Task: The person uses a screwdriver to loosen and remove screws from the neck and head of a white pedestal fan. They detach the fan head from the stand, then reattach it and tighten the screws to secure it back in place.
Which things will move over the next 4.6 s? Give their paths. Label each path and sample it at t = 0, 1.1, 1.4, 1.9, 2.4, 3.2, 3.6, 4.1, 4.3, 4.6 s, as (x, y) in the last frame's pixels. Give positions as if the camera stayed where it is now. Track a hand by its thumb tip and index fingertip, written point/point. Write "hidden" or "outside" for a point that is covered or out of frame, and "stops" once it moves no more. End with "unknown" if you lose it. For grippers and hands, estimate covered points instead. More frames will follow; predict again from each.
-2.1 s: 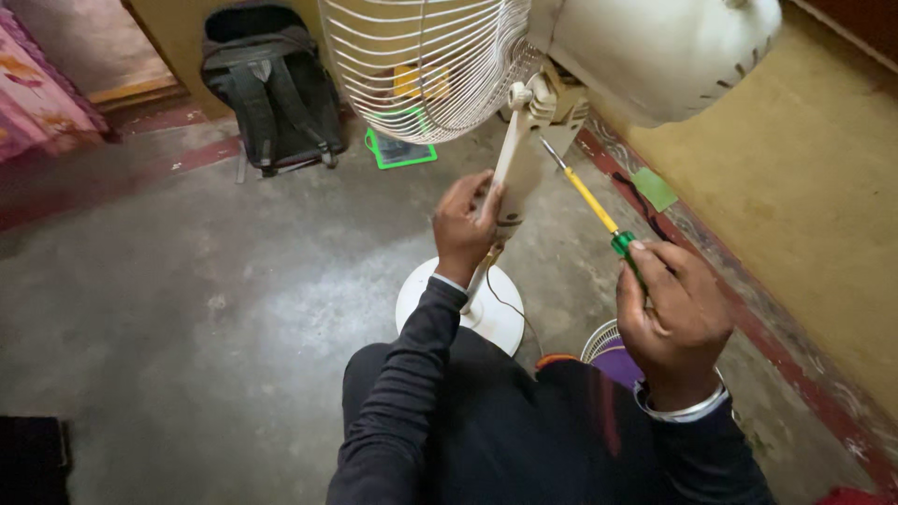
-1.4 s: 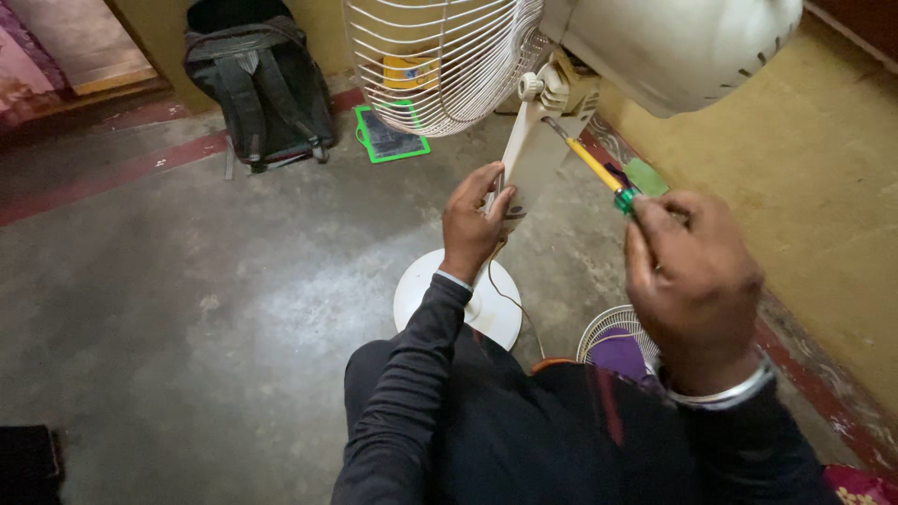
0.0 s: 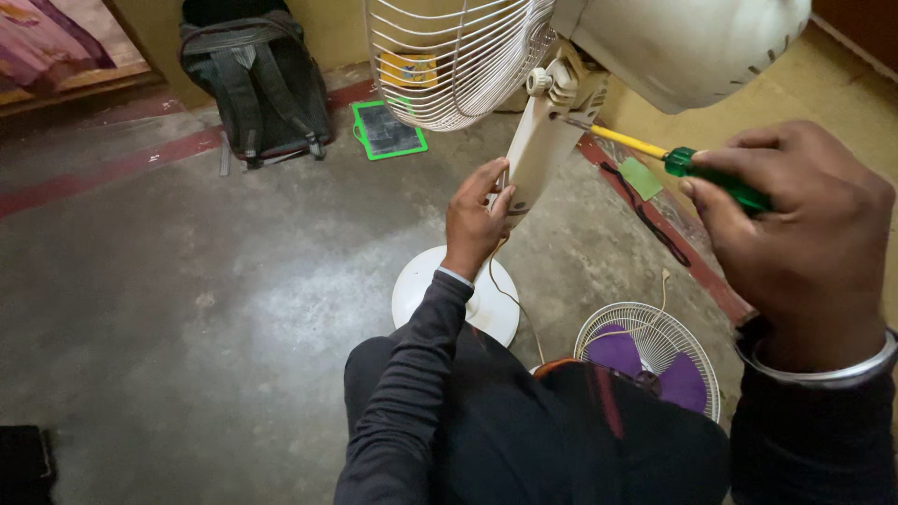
yellow screwdriver with green handle: (657, 151) (663, 233) (664, 246) (671, 238) (665, 241) (661, 241) (659, 229) (676, 320) (661, 348) (670, 347)
left hand: (512, 191)/(506, 159) (533, 199)/(535, 181) (525, 202)/(528, 200) (485, 183)/(483, 182) (486, 188)/(499, 172) (501, 184)/(507, 174) (526, 203)/(503, 168) (545, 311)/(541, 304) (556, 381)/(555, 379) (562, 466)/(550, 465)
right hand: (690, 174)/(701, 161) (708, 251)/(719, 238) (711, 264)/(717, 250) (714, 262)/(717, 257) (712, 265)/(714, 263) (708, 265)/(706, 264) (700, 262)/(702, 257) (696, 336)/(701, 335) (684, 357)/(687, 356) (689, 361)/(693, 359)

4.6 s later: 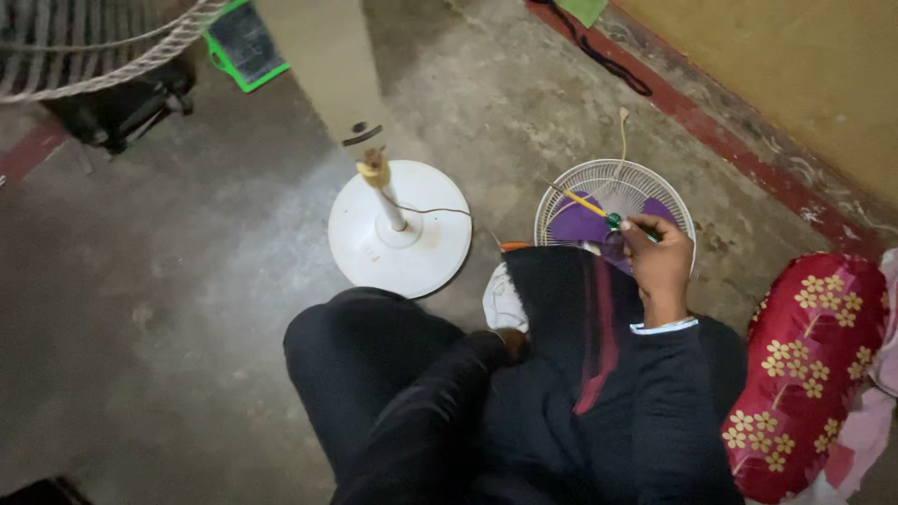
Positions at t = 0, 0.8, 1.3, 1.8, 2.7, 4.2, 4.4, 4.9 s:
yellow screwdriver with green handle: (603, 215) (615, 186) (576, 163) (496, 133) (449, 122) (387, 81) (383, 86) (381, 62)
white cloth rag: (502, 299) (473, 257) (455, 231) (251, 128) (216, 63) (256, 48) (261, 45) (271, 41)
left hand: (531, 347)/(522, 348) (520, 269)/(506, 280) (440, 220)/(434, 219) (269, 69)/(230, 34) (296, 49)/(254, 16) (367, 49)/outside (369, 48)/outside (378, 50)/outside
right hand: (624, 224)/(629, 220) (646, 212)/(648, 210) (607, 188)/(602, 180) (539, 191)/(532, 159) (483, 194)/(494, 152) (430, 140)/(419, 97) (446, 121)/(402, 115) (422, 122)/(404, 51)

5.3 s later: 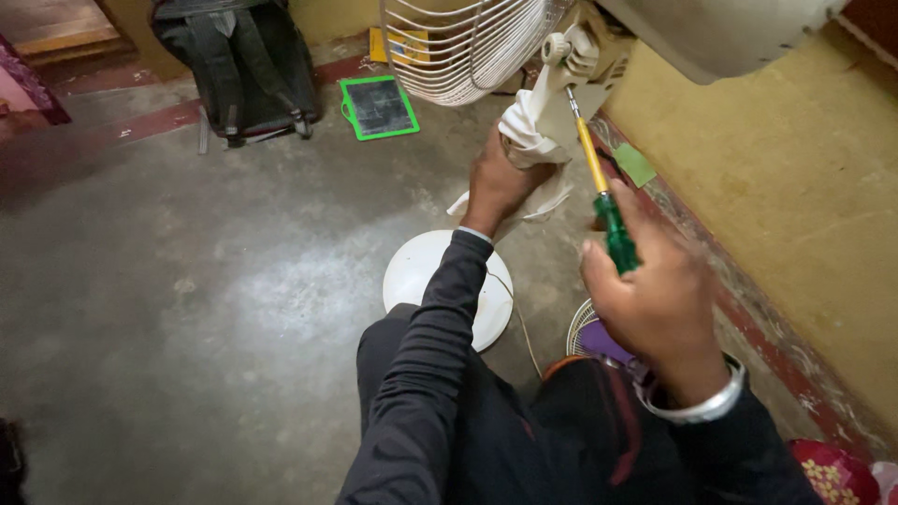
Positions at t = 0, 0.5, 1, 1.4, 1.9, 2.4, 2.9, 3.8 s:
yellow screwdriver with green handle: (599, 182) (602, 187) (605, 187) (599, 190) (621, 167) (617, 180) (601, 217) (575, 269)
white cloth rag: (530, 140) (530, 139) (530, 139) (530, 136) (528, 137) (527, 136) (527, 139) (522, 187)
left hand: (556, 162)/(517, 116) (557, 162)/(517, 116) (557, 163)/(515, 117) (557, 162)/(514, 113) (558, 161)/(512, 113) (556, 161)/(512, 115) (552, 163)/(510, 116) (510, 161)/(517, 157)
right hand: (593, 242)/(613, 184) (626, 224)/(599, 201) (605, 233)/(622, 189) (621, 228)/(598, 208) (638, 216)/(636, 172) (619, 225)/(634, 181) (598, 263)/(613, 222) (592, 307)/(589, 285)

